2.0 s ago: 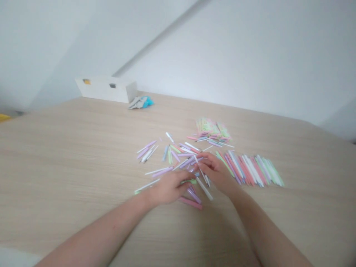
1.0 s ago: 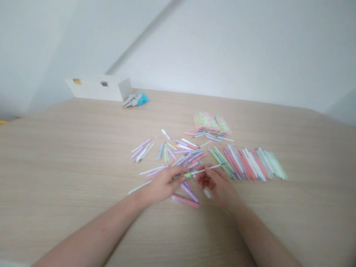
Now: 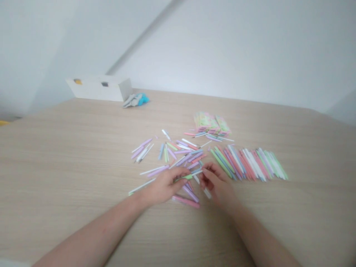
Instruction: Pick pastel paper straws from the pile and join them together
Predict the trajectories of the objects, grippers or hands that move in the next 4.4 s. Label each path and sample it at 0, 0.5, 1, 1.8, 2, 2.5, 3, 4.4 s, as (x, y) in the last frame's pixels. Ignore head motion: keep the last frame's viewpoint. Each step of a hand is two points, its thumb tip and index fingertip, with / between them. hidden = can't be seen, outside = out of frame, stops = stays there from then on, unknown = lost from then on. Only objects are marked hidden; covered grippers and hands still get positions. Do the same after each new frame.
short green pen grip tube: (185, 177) (185, 178) (183, 178) (180, 173) stops
thin white pen refill: (196, 173) (195, 174) (193, 175) (191, 167) (192, 167) (192, 166) (190, 166) (190, 168)
pastel green pen barrel: (172, 146) (172, 146) (172, 146) (172, 146) (172, 146) (171, 145) (177, 142) (213, 159)
left hand: (186, 180)/(192, 177) (186, 181)/(193, 176) (187, 180)/(192, 177) (184, 173)/(188, 173) stops
right hand: (203, 170)/(203, 171) (201, 171)/(200, 173) (199, 172)/(199, 174) (185, 151)/(182, 151) (176, 148)/(173, 148) (173, 147)/(174, 146) (178, 146)/(180, 148) (212, 162)/(213, 157)

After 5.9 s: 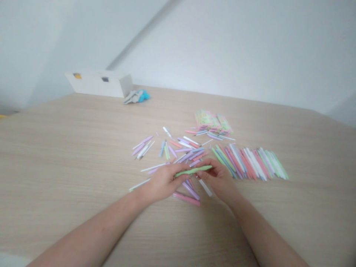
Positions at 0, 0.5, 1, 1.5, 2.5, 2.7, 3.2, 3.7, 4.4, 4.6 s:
pastel green pen barrel: (200, 169) (200, 172) (199, 174) (197, 170) (197, 171) (198, 172) (202, 169) (220, 166) (216, 158) (215, 148)
right hand: (197, 172)/(198, 168) (194, 173)/(195, 174) (195, 171)/(195, 181) (196, 173)/(194, 170) (196, 174)/(194, 170) (194, 172)/(193, 173) (199, 170)/(200, 168) (218, 157)/(216, 163) (208, 157)/(203, 160) (206, 148)/(203, 147)

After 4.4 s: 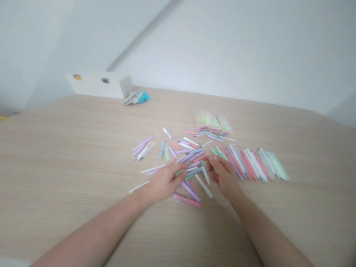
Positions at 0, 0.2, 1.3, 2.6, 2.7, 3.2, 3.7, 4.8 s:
pastel green pen barrel: (216, 159) (215, 149) hidden (222, 169) (222, 169) (217, 172) (217, 171) (218, 161)
right hand: (208, 158)/(203, 161) (207, 149)/(204, 148) (200, 146)/(200, 146) (209, 165)/(204, 163) (209, 166)/(204, 163) (204, 170)/(201, 166) (201, 171)/(201, 173) (223, 158)/(217, 158)

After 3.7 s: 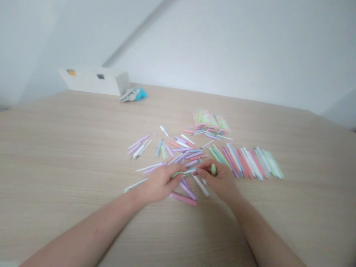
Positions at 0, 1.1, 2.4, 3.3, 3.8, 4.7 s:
pastel green pen barrel: (214, 170) (215, 160) (197, 170) (193, 171) (189, 174) (192, 173)
right hand: (198, 169)/(198, 172) (219, 157)/(214, 157) (195, 173)/(194, 169) (196, 174)/(192, 166) (196, 170)/(200, 182) (196, 175)/(193, 169)

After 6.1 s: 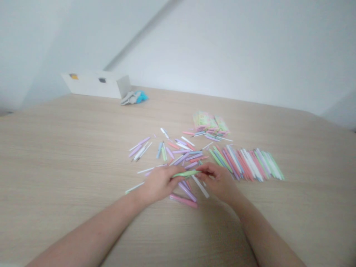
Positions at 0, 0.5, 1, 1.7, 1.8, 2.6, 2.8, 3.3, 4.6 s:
pastel green pen barrel: (190, 173) (187, 174) (190, 169) (187, 174) (186, 171) (186, 166) (186, 167) (187, 168) (214, 159)
left hand: (181, 177)/(186, 173) (182, 177)/(186, 173) (178, 170)/(183, 168) (182, 174)/(187, 169) (181, 171)/(185, 161) (175, 166)/(180, 155) (176, 164)/(180, 157) (174, 160)/(178, 160) (172, 162)/(175, 157)
right hand: (198, 174)/(195, 173) (195, 174)/(196, 174) (199, 169)/(201, 171) (195, 178)/(192, 179) (197, 175)/(194, 177) (197, 175)/(193, 175) (198, 177)/(193, 176) (197, 178)/(194, 179) (218, 169)/(218, 170)

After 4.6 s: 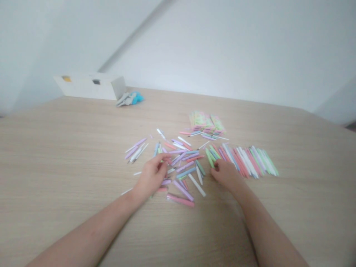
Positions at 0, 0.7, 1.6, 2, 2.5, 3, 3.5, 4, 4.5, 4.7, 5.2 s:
pastel green pen barrel: (210, 158) (212, 157) (203, 156) stops
pastel blue pen barrel: (186, 173) (186, 173) (186, 173) (184, 174) (184, 166) (183, 168) (185, 169) (186, 164) (187, 166) (184, 173) (183, 176)
left hand: (169, 163)/(172, 158) (167, 162)/(171, 157) (191, 208)/(186, 199) (189, 200)/(186, 195) (187, 192)/(181, 190) (176, 170)/(178, 161) (176, 172)/(183, 167) (173, 163)/(176, 161) (178, 169)/(180, 166) (182, 178)/(188, 177) (184, 181)/(191, 172)
right hand: (215, 168)/(214, 168) (216, 166)/(218, 166) (199, 171)/(192, 169) (194, 175)/(188, 172) (193, 172)/(188, 168) (192, 174)/(187, 170) (192, 174)/(188, 168) (197, 165)/(192, 161) (199, 165)/(194, 162) (197, 167)/(193, 167) (194, 169)/(190, 170)

